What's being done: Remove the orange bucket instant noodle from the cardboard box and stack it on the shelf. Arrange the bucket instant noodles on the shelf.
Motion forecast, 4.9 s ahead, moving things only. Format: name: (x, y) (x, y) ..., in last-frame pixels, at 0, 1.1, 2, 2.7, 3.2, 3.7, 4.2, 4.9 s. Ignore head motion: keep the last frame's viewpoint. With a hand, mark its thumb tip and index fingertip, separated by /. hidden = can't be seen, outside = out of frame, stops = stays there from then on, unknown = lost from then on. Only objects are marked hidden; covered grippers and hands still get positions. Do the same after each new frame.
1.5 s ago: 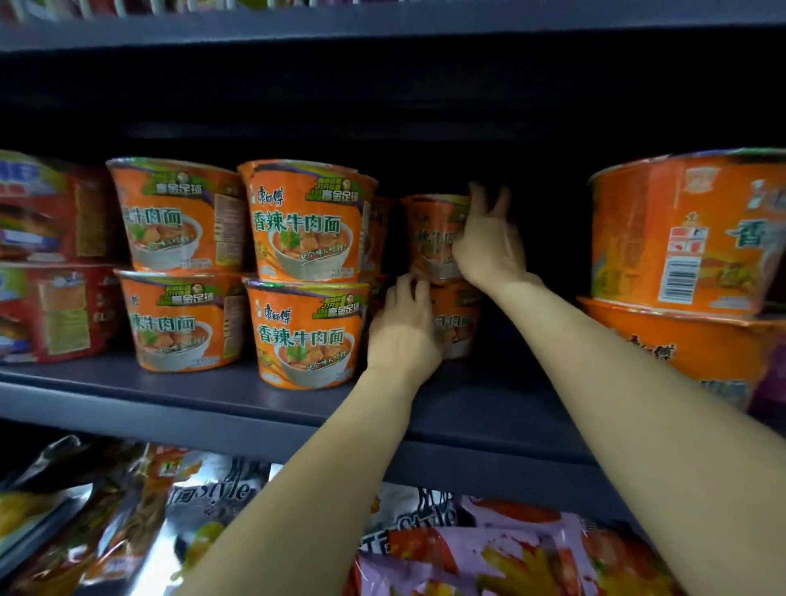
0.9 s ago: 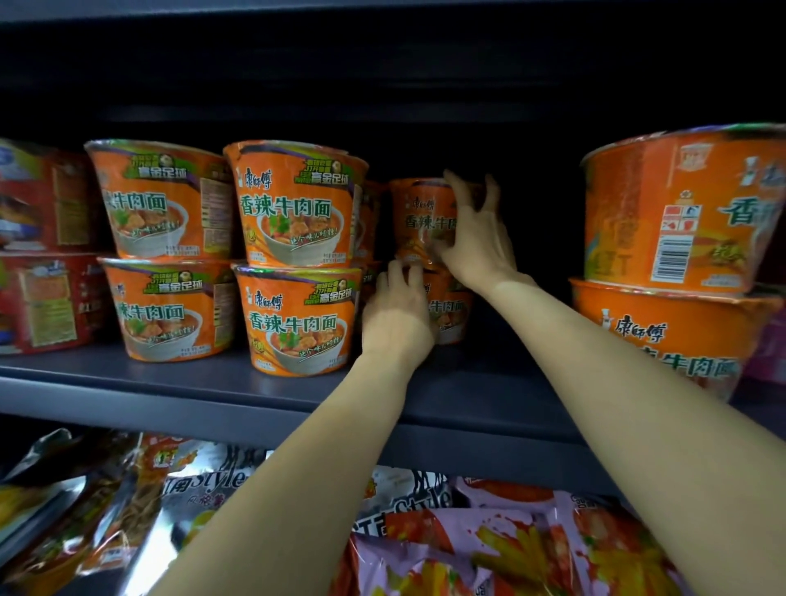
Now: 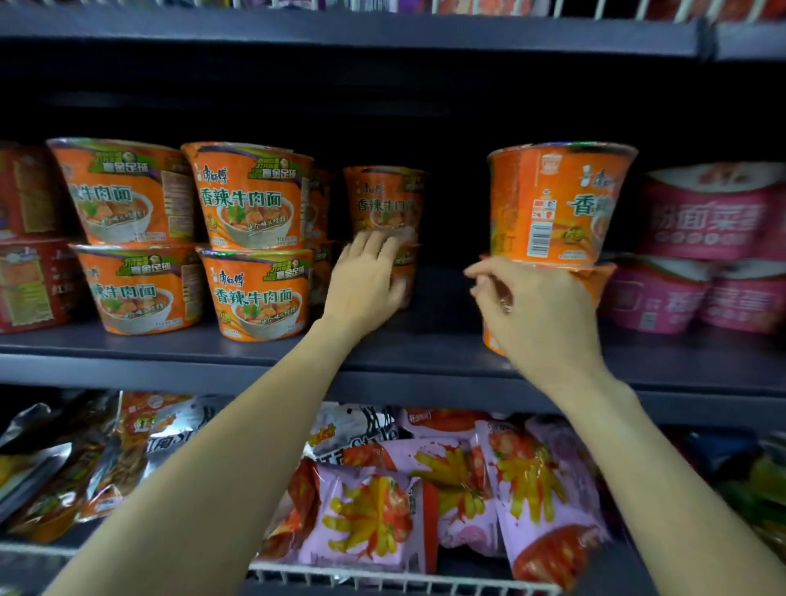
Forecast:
orange noodle bucket: (559, 204) (381, 202) (387, 198) (373, 199) stops
orange noodle bucket: (580, 289) (382, 295) (379, 294) (374, 295) stops
left hand: (397, 274)/(395, 250) (403, 313)/(323, 250) (397, 306)/(313, 247) (370, 296)/(318, 258) (400, 340)/(394, 333) (419, 342)/(396, 343) (635, 270)/(606, 228) (699, 291)/(617, 228)
right hand: (483, 270)/(468, 266) (382, 289)/(427, 236) (371, 232)/(450, 180) (378, 273)/(429, 219) (435, 320)/(438, 310) (582, 362)/(584, 341) (721, 262)/(760, 218) (716, 268)/(746, 221)

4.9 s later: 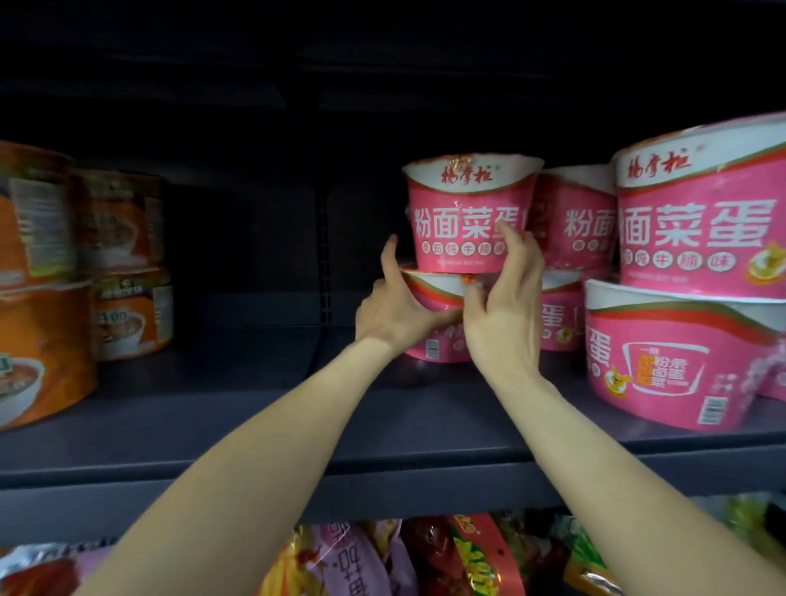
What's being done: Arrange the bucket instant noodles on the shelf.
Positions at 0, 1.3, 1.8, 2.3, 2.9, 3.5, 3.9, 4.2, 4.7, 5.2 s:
pink noodle bucket: (469, 213) (406, 216) (405, 214) (405, 216) (410, 218) (382, 223) stops
pink noodle bucket: (440, 320) (410, 317) (408, 314) (410, 316) (419, 313) (368, 307) stops
pink noodle bucket: (705, 209) (705, 209) (705, 209) (705, 209) (705, 209) (705, 209) (669, 208) (523, 207) (485, 209) (513, 210)
pink noodle bucket: (678, 356) (678, 356) (678, 356) (678, 356) (678, 356) (675, 360) (637, 363) (505, 360) (453, 361) (442, 359)
left hand: (473, 308)/(394, 236) (406, 306)/(341, 221) (402, 303)/(335, 216) (403, 302)/(334, 213) (386, 274)/(337, 218) (735, 347)/(591, 224) (730, 375)/(566, 253) (559, 378)/(446, 251) (497, 377)/(397, 247) (503, 380)/(340, 264)
right hand: (476, 282)/(501, 224) (362, 247)/(450, 170) (367, 250)/(454, 180) (371, 255)/(444, 191) (409, 277)/(436, 221) (759, 270)/outside (744, 261)/outside (574, 255)/(644, 186) (477, 255)/(622, 144) (445, 252)/(642, 139)

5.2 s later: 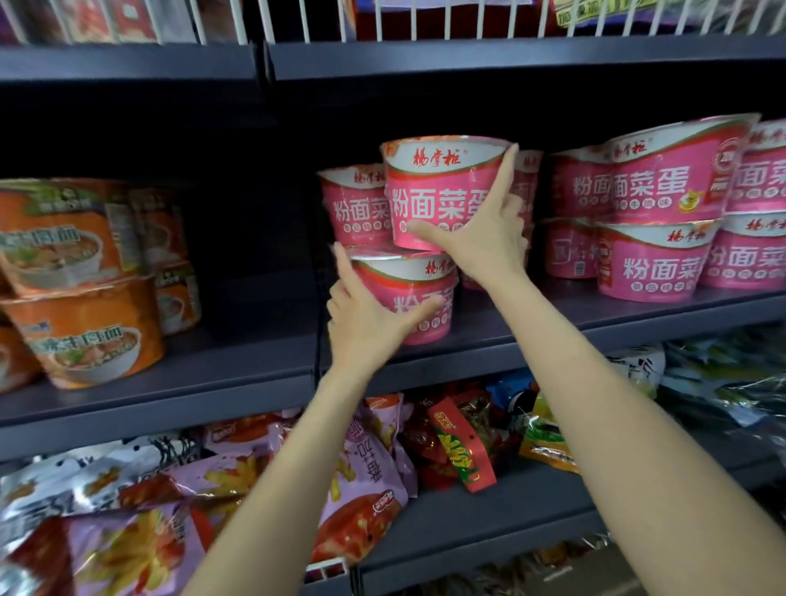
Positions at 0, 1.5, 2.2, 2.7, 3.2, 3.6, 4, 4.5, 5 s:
pink noodle bucket: (445, 194) (372, 202) stops
pink noodle bucket: (410, 296) (379, 304) (400, 298) stops
pink noodle bucket: (527, 184) (527, 184) (527, 184) (527, 184) (511, 187) (502, 185) (507, 188) (504, 188) (493, 190)
pink noodle bucket: (465, 256) (465, 256) (465, 256) (504, 261) (509, 262) (510, 265) (500, 271) stops
left hand: (445, 298)/(336, 241) (390, 306)/(320, 253) (448, 286)/(426, 253) (508, 267)/(494, 218) (500, 271)/(499, 233) (518, 264)/(488, 229) (494, 286)/(474, 238) (494, 276)/(471, 232) (498, 277)/(472, 242)
right hand: (404, 226)/(514, 145) (377, 236)/(429, 172) (511, 249)/(508, 229) (527, 250)/(534, 213) (530, 254)/(540, 193) (501, 203)/(535, 168) (501, 199)/(551, 153) (503, 197)/(549, 153) (482, 203)/(541, 146)

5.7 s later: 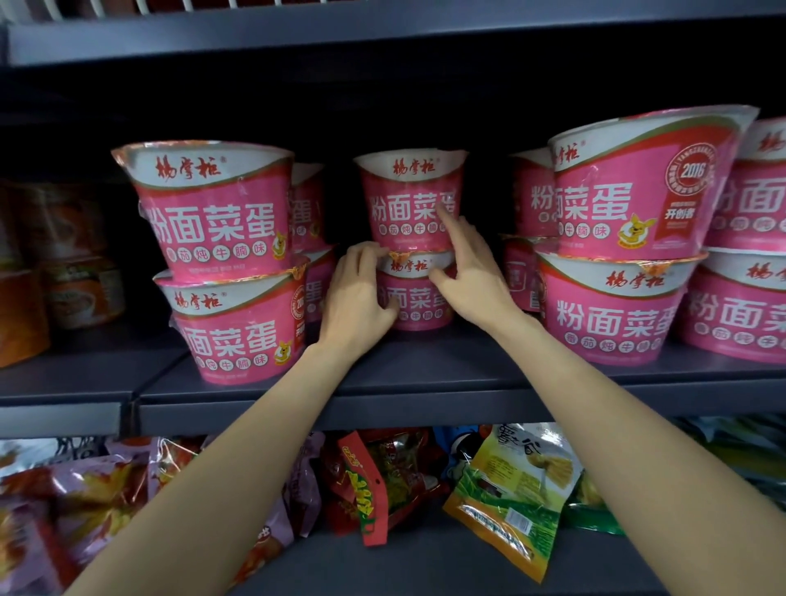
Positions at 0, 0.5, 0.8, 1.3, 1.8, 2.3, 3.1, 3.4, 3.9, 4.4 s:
pink noodle bucket: (413, 199) (415, 200) (393, 201) (384, 202) stops
pink noodle bucket: (415, 290) (416, 289) (391, 283) (386, 278) stops
pink noodle bucket: (646, 184) (646, 184) (646, 184) (646, 184) (644, 187) (545, 187) (387, 200) (378, 198) (400, 200) (374, 202)
pink noodle bucket: (614, 308) (614, 308) (614, 308) (614, 308) (607, 312) (521, 322) (386, 321) (389, 325) (399, 320) (388, 321)
left hand: (391, 299)/(383, 256) (387, 300)/(396, 255) (299, 294)/(309, 264) (326, 305)/(337, 272) (662, 292)/(533, 225) (548, 308)/(466, 225) (397, 310)/(304, 247) (416, 306)/(302, 243) (428, 306)/(304, 244) (422, 306)/(299, 244)
right hand: (426, 263)/(439, 201) (416, 283)/(440, 215) (392, 281)/(415, 216) (383, 275)/(395, 221) (676, 270)/(725, 202) (562, 266)/(615, 201) (377, 261)/(451, 208) (327, 229)/(462, 148) (416, 204)/(484, 166) (364, 233)/(442, 166)

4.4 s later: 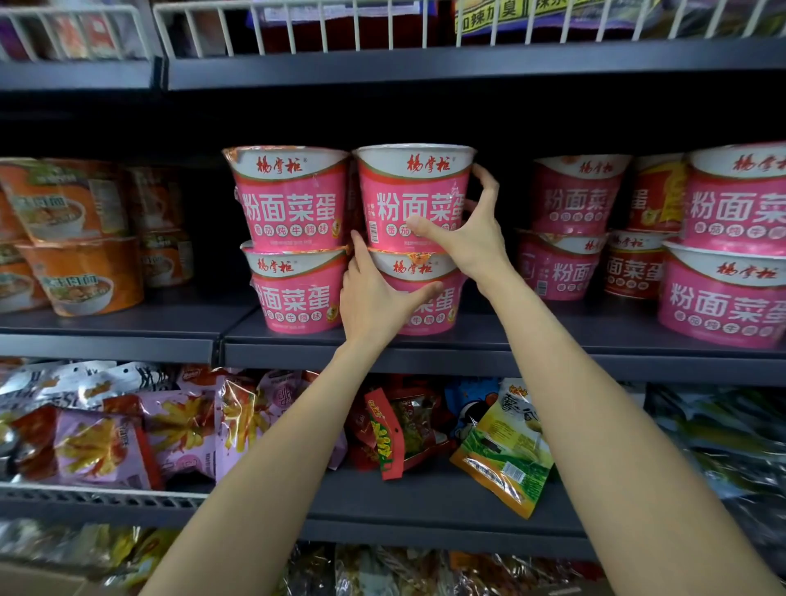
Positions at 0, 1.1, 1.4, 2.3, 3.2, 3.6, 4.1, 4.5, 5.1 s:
pink noodle bucket: (578, 194) (578, 194) (578, 194) (539, 192) (521, 193) (511, 190) (513, 193) (516, 192) (524, 193)
pink noodle bucket: (559, 264) (559, 264) (559, 264) (541, 264) (526, 265) (526, 274) (527, 265) (529, 272) (534, 262)
left hand: (446, 280)/(352, 227) (437, 296)/(412, 262) (564, 283)/(566, 262) (524, 272)/(525, 229) (501, 265)/(512, 230) (496, 279)/(502, 247) (502, 278)/(511, 233) (505, 272)/(511, 232) (518, 270)/(523, 226)
right hand: (406, 221)/(470, 170) (496, 236)/(510, 204) (598, 279)/(604, 242) (563, 258)/(555, 231) (534, 248)/(550, 224) (493, 208)/(539, 166) (513, 212)/(544, 175) (502, 214)/(541, 202) (585, 246)/(582, 234)

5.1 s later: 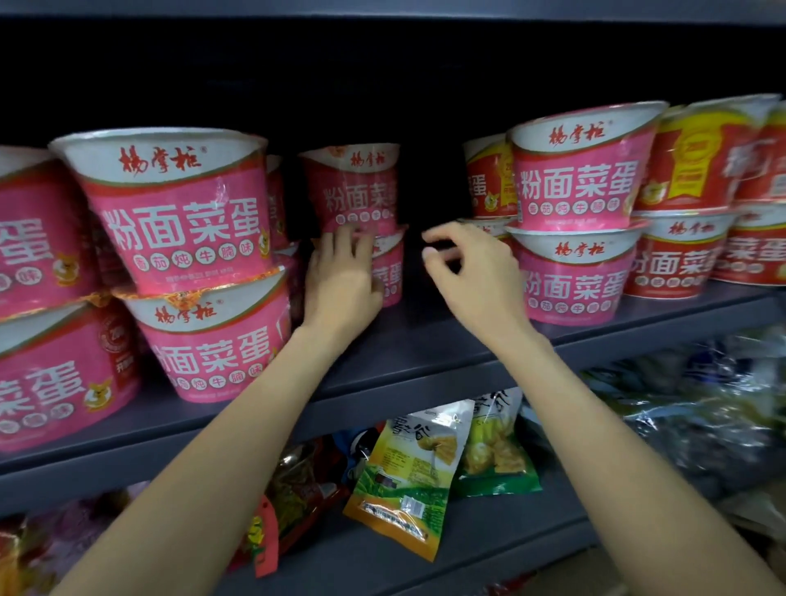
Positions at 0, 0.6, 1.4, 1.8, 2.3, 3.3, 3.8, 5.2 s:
pink noodle bucket: (582, 167) (578, 171) (380, 191) (379, 191) (388, 191) (371, 192) (369, 190) (336, 232)
pink noodle bucket: (575, 275) (572, 284) (395, 310) (404, 311) (404, 311) (388, 313) (394, 313) (361, 325)
left hand: (370, 281)/(366, 229) (575, 274)/(527, 215) (357, 306)/(341, 251) (370, 251)/(320, 188) (385, 274)/(351, 200) (383, 266)/(323, 204) (377, 269)/(336, 219) (513, 271)/(504, 227)
right hand: (428, 246)/(423, 231) (584, 248)/(623, 206) (424, 263)/(436, 226) (428, 221)/(442, 167) (428, 224)/(451, 165) (377, 266)/(416, 184) (387, 271)/(428, 183) (558, 251)/(557, 213)

